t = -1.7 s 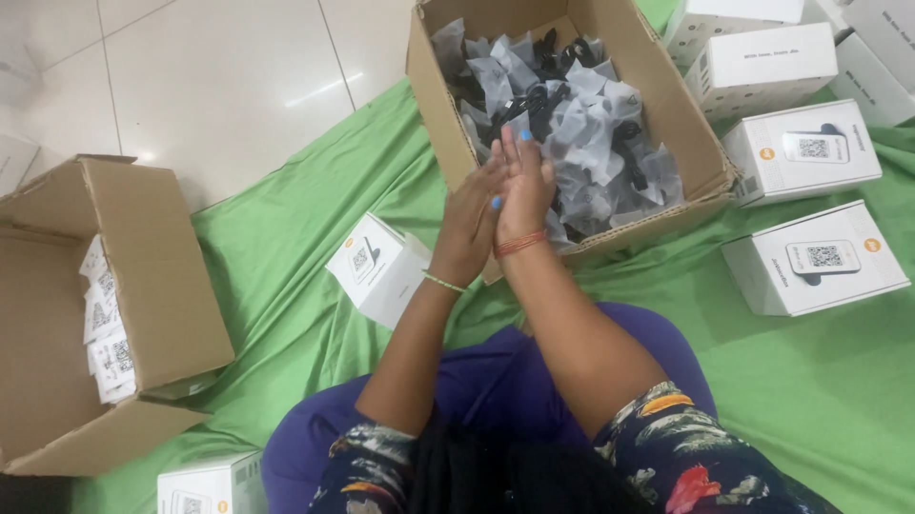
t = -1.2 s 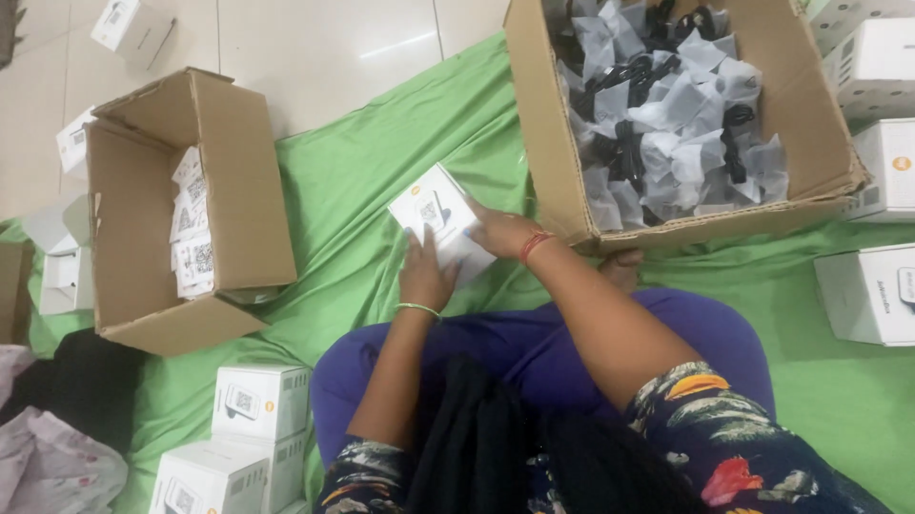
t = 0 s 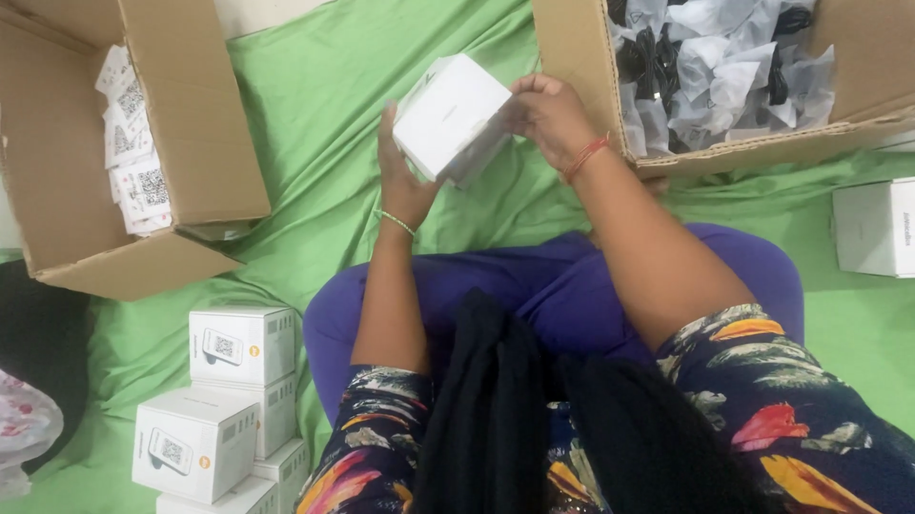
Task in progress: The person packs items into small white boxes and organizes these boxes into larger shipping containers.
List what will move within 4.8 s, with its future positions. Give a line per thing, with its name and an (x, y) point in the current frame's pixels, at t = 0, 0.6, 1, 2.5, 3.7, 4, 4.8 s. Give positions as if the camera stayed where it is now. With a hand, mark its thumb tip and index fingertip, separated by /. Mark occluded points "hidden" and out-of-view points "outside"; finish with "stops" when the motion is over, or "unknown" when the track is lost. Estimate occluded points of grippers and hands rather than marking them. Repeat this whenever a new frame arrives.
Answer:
white product box: (452, 120) (453, 110) (463, 119) (471, 131) (455, 103) (459, 105) (463, 134)
left hand: (457, 168)/(388, 107) (420, 136)/(399, 105) (435, 144)/(401, 113) (451, 155)/(413, 134) (415, 141)/(420, 124) (417, 147)/(418, 123) (426, 136)/(402, 119)
right hand: (517, 93)/(511, 91) (465, 174)/(452, 144) (496, 154)/(498, 151) (497, 108)/(502, 101) (486, 88)/(503, 106) (490, 88)/(501, 94) (501, 148)/(489, 91)

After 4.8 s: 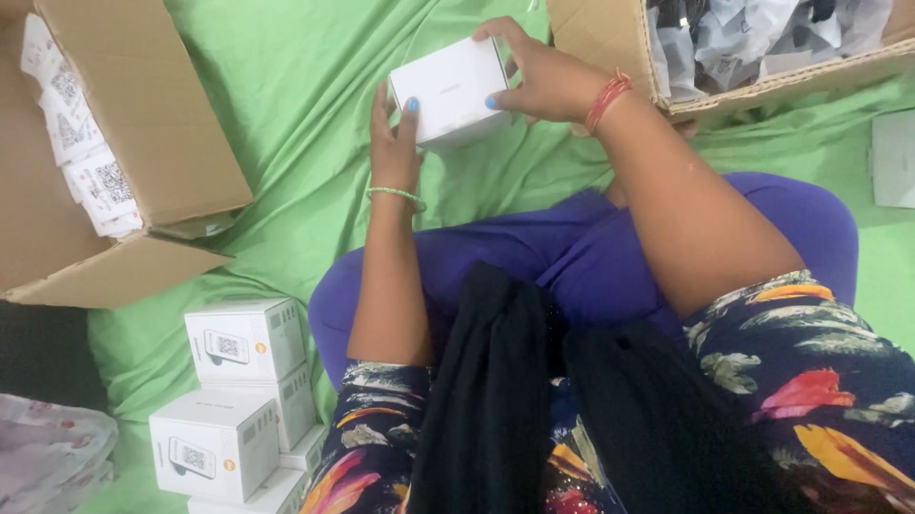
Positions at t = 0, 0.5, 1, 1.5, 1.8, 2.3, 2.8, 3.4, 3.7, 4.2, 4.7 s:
white product box: (450, 94) (443, 26) outside outside outside hidden hidden hidden hidden hidden hidden
white product box: (244, 340) (244, 340) (244, 340) (244, 340) (244, 340) (244, 340) (282, 353) (289, 337) (275, 314) (405, 152) (504, 90)
left hand: (409, 98)/(380, 80) (394, 107)/(365, 80) outside outside (652, 61)/outside (303, 302)/(265, 296) (329, 343)/(287, 374) (327, 328)/(304, 342) (305, 332)/(271, 346) (389, 193)/(326, 182) (444, 121)/(426, 99)
right hand: (495, 105)/(476, 37) (479, 24)/outside outside outside (682, 51)/outside (318, 289)/(288, 267) (322, 331)/(310, 317) (317, 337)/(306, 317) (307, 308)/(308, 261) (504, 193)/(500, 125) (540, 107)/(544, 96)

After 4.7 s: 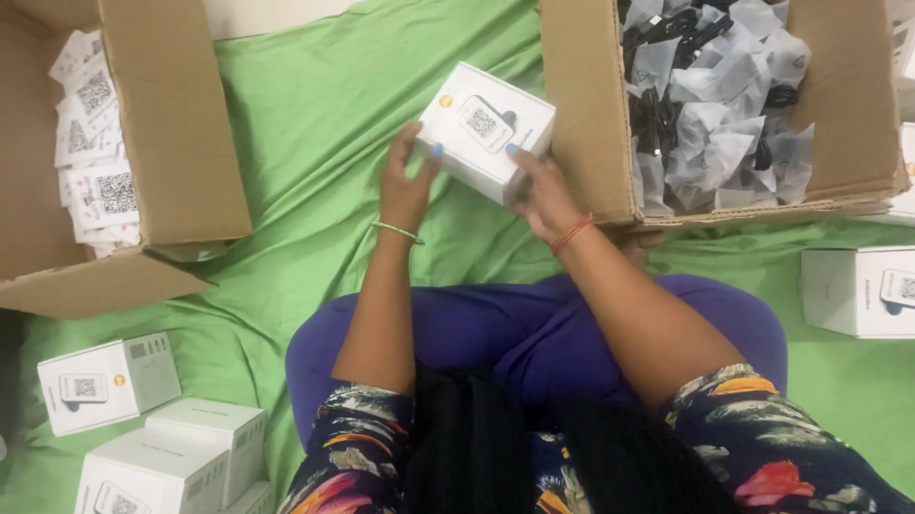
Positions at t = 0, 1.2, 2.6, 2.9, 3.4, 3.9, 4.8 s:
white product box: (486, 131) (472, 136) (486, 133) (485, 127) (483, 136) (485, 151) (487, 157)
left hand: (427, 150)/(414, 129) (481, 173)/(468, 131) (468, 161)/(465, 123) (469, 161)/(463, 122) (467, 163)/(461, 121) (475, 211)/(479, 141) (526, 170)/(522, 116)
right hand: (515, 153)/(519, 148) (513, 185)/(498, 165) (474, 155)/(468, 138) (465, 138)/(459, 124) (473, 157)/(475, 134) (555, 233)/(532, 184) (656, 65)/(663, 55)

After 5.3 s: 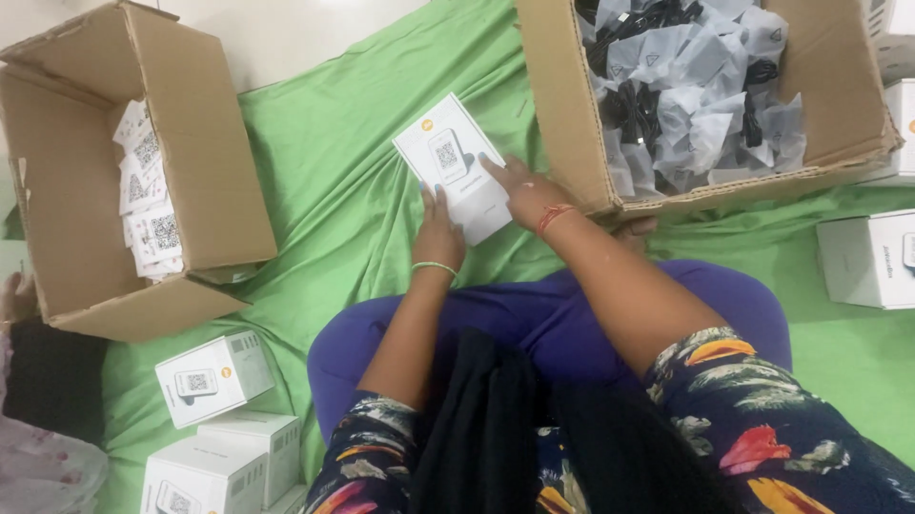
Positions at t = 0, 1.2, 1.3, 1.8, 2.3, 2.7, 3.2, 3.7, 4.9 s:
white product box: (457, 168) (443, 166) (445, 167) (451, 171) (452, 180) (467, 107) outside outside outside
white product box: (214, 377) (214, 377) (214, 377) (214, 377) (214, 377) (214, 377) (214, 377) (214, 377) (266, 361)
left hand: (458, 225)/(438, 182) (413, 194)/(407, 182) (414, 195)/(409, 182) (427, 203)/(399, 167) (429, 204)/(392, 168) (452, 176)/(422, 137) outside (702, 157)/(720, 95) (289, 382)/(294, 386)
right hand: (514, 194)/(480, 158) (487, 154)/(490, 149) (489, 159)/(491, 153) (507, 177)/(478, 111) (487, 158)/(495, 130) (518, 112)/(532, 72) outside (775, 152)/(855, 87) (303, 358)/(276, 326)

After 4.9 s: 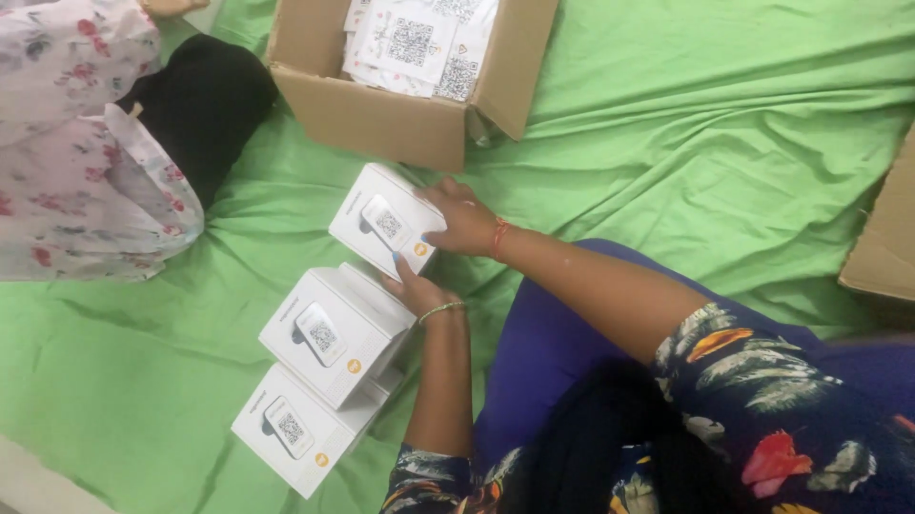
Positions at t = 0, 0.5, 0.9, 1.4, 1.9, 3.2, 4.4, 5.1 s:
white product box: (386, 221) (571, 127) (889, 124) (789, 111) (780, 125) (867, 122) (825, 114) (799, 124)
left hand: (397, 258)/(387, 259) (505, 174)/(473, 151) (773, 106)/(729, 16) (711, 106)/(679, 75) (752, 227)/(769, 106) (784, 137)/(821, 106) (795, 136)/(809, 94) (808, 150)/(813, 94)
right hand: (430, 243)/(418, 189) (641, 236)/(655, 167) outside (845, 154)/(790, 154) (782, 166)/(756, 181) (784, 210)/(779, 173) (720, 136)/(730, 110) (704, 145)/(726, 111)

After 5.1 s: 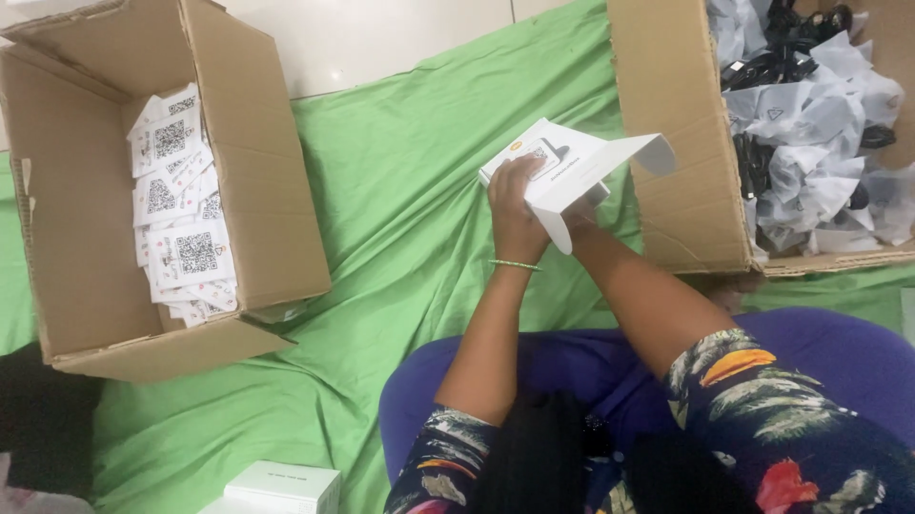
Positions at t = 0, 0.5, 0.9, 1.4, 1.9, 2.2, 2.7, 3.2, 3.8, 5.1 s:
white product box: (558, 174) (563, 177) (632, 190) (632, 190) (614, 183) (566, 183) (587, 161) (601, 162) (592, 155) (591, 194)
plastic-wrapped charger with black cable: hidden (622, 202) (754, 122) hidden hidden hidden hidden hidden hidden hidden
left hand: (566, 195)/(541, 161) (555, 188)/(539, 158) (510, 217)/(554, 180) (871, 101)/(871, 45) (546, 226)/(506, 180) (553, 247)/(532, 185) (529, 187)/(494, 168) (528, 184)/(509, 167) (524, 188)/(511, 162) (528, 193)/(507, 174)
right hand: (529, 196)/(530, 165) (626, 230)/(628, 178) (749, 156)/(746, 94) (904, 60)/(817, 52) (598, 177)/(624, 105) (610, 216)/(576, 159) (613, 155)/(617, 161) (639, 135)/(631, 155) (625, 162)/(622, 153) (612, 152)/(600, 157)

